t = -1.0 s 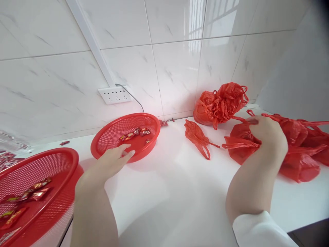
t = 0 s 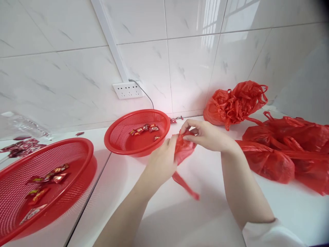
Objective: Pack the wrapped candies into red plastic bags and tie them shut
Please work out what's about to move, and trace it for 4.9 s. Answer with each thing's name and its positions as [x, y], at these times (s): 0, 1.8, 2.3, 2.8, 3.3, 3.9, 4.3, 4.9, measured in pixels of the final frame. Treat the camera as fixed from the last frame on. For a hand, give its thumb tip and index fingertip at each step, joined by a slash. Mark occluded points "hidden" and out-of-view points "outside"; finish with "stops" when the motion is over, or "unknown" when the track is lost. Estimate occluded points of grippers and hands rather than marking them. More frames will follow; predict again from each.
red plastic colander basket: [137, 132] [137, 132] [137, 132] [137, 132] [137, 132] [137, 133] [133, 122] [137, 120]
red plastic bag: [183, 152] [168, 171] [170, 179] [170, 173] [160, 175] [161, 174] [157, 178] [153, 178]
handful of wrapped candies: [144, 129] [144, 129] [144, 129] [144, 129] [144, 129] [143, 128] [150, 130] [152, 145]
left hand: [179, 154]/[181, 139] [152, 170]/[158, 155] [165, 170]/[165, 168] [167, 182]/[173, 168] [159, 182]/[161, 167] [139, 153]/[143, 149] [145, 162]/[148, 157] [144, 163]/[147, 158]
right hand: [188, 138]/[183, 136] [184, 162]/[184, 158] [172, 173]/[167, 175] [183, 173]/[170, 155] [176, 177]/[165, 168] [169, 173]/[167, 168] [164, 173]/[157, 171] [167, 166]/[158, 164]

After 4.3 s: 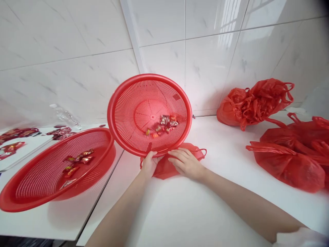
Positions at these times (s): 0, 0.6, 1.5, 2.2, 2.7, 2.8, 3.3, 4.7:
red plastic colander basket: [150, 115] [153, 113] [174, 111] [152, 111] [140, 104] [143, 104] [167, 108] [145, 106]
red plastic bag: [171, 163] [167, 162] [165, 165] [165, 165] [166, 162] [166, 163] [166, 171] [173, 163]
handful of wrapped candies: [162, 126] [162, 139] [173, 145] [166, 140] [161, 136] [165, 136] [172, 144] [164, 137]
left hand: [158, 152]/[161, 148] [157, 153]/[159, 148] [163, 158]/[165, 152] [153, 152]/[157, 149] [152, 151]/[155, 144] [153, 152]/[156, 144] [157, 154]/[159, 146] [153, 151]/[154, 142]
right hand: [175, 164]/[169, 161] [178, 158]/[170, 155] [174, 162]/[173, 145] [176, 163]/[171, 161] [173, 168]/[169, 160] [174, 167]/[171, 164] [175, 159]/[174, 144] [183, 157]/[177, 152]

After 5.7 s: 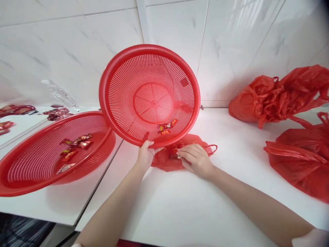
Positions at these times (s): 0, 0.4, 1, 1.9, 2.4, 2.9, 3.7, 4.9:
red plastic colander basket: [150, 97] [155, 99] [186, 105] [147, 97] [185, 105] [157, 93] [133, 91] [145, 91]
red plastic bag: [175, 156] [175, 158] [172, 166] [176, 154] [174, 165] [178, 156] [176, 150] [176, 153]
handful of wrapped candies: [175, 154] [177, 154] [179, 142] [177, 153] [182, 136] [179, 154] [184, 150] [184, 150]
left hand: [154, 141]/[155, 137] [158, 143]/[160, 138] [172, 153]/[172, 144] [154, 141]/[156, 136] [173, 154]/[172, 144] [161, 145]/[160, 136] [150, 140]/[150, 137] [153, 142]/[153, 131]
right hand: [183, 158]/[176, 155] [187, 152]/[180, 147] [178, 158]/[176, 144] [184, 153]/[178, 151] [184, 146]/[183, 135] [183, 156]/[175, 152] [192, 143]/[187, 133] [188, 146]/[190, 131]

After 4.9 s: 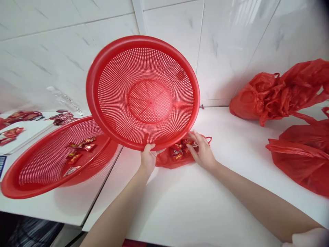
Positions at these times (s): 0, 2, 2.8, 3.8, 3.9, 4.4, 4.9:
red plastic colander basket: [144, 94] [33, 208] [53, 161] stops
red plastic colander basket: [62, 156] [157, 117] [158, 113] stops
red plastic bag: [177, 154] [184, 157] [184, 157] [231, 163] [234, 168] [208, 169] [182, 155]
left hand: [155, 143]/[154, 132] [160, 147]/[154, 131] [147, 145]/[146, 136] [129, 97]/[139, 90] [152, 103]/[155, 78] [204, 124]/[199, 140] [176, 108]/[188, 108]
right hand: [189, 146]/[190, 131] [109, 186]/[111, 173] [141, 155]/[137, 153] [271, 84]/[292, 63] [263, 93]/[280, 71] [209, 131]/[198, 115] [230, 107]/[238, 94]

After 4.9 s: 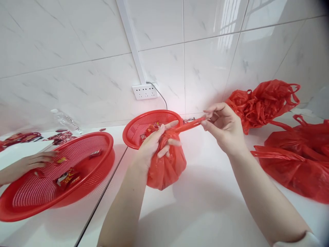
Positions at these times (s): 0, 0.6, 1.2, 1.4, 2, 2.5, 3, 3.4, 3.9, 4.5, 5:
red plastic bag: [167, 163] [173, 161] [180, 161] [180, 162] [181, 162] [179, 158] [185, 154] [188, 159] [275, 139] [276, 135] [276, 135]
bundle of red plastic bags: [261, 105] [261, 105] [261, 105] [261, 105] [261, 105] [261, 105] [261, 105] [261, 105] [261, 105] [260, 103] [210, 107]
left hand: [165, 124]/[177, 123] [170, 144]/[181, 143] [171, 139]/[177, 133] [171, 142]/[178, 133] [172, 143]/[181, 127] [165, 136]/[164, 126] [160, 144]/[161, 138] [165, 142]/[164, 136] [160, 143]/[156, 136] [161, 146]/[160, 139] [163, 146]/[161, 141]
right hand: [204, 123]/[208, 113] [183, 130]/[174, 126] [186, 131]/[185, 124] [192, 126]/[190, 116] [190, 125]/[189, 123] [203, 112]/[201, 118] [200, 121]/[203, 120] [189, 148]/[189, 152] [278, 132]/[279, 130] [234, 116]/[252, 110] [206, 114]/[204, 107]

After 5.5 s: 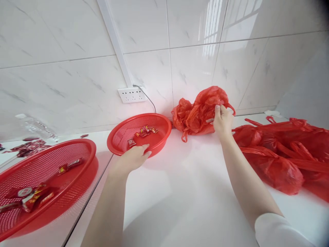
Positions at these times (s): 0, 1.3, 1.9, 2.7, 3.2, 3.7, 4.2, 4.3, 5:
bundle of red plastic bags: [202, 112] [192, 118] stops
red plastic bag: hidden [157, 146] [160, 150] [179, 142] [178, 145] [170, 163] [167, 162] [171, 162] [176, 161]
red plastic bag: hidden [179, 170] [230, 140] [229, 151] stops
left hand: [150, 151]/[149, 146] [148, 133]/[148, 141] [138, 125]/[141, 138] [139, 143]/[144, 144] [164, 146]/[172, 143] unknown
right hand: [217, 105]/[210, 109] [182, 143]/[175, 135] [234, 124]/[230, 119] [201, 127]/[201, 126] [193, 132]/[192, 131] [183, 148]/[183, 148] [185, 175]/[179, 177] unknown

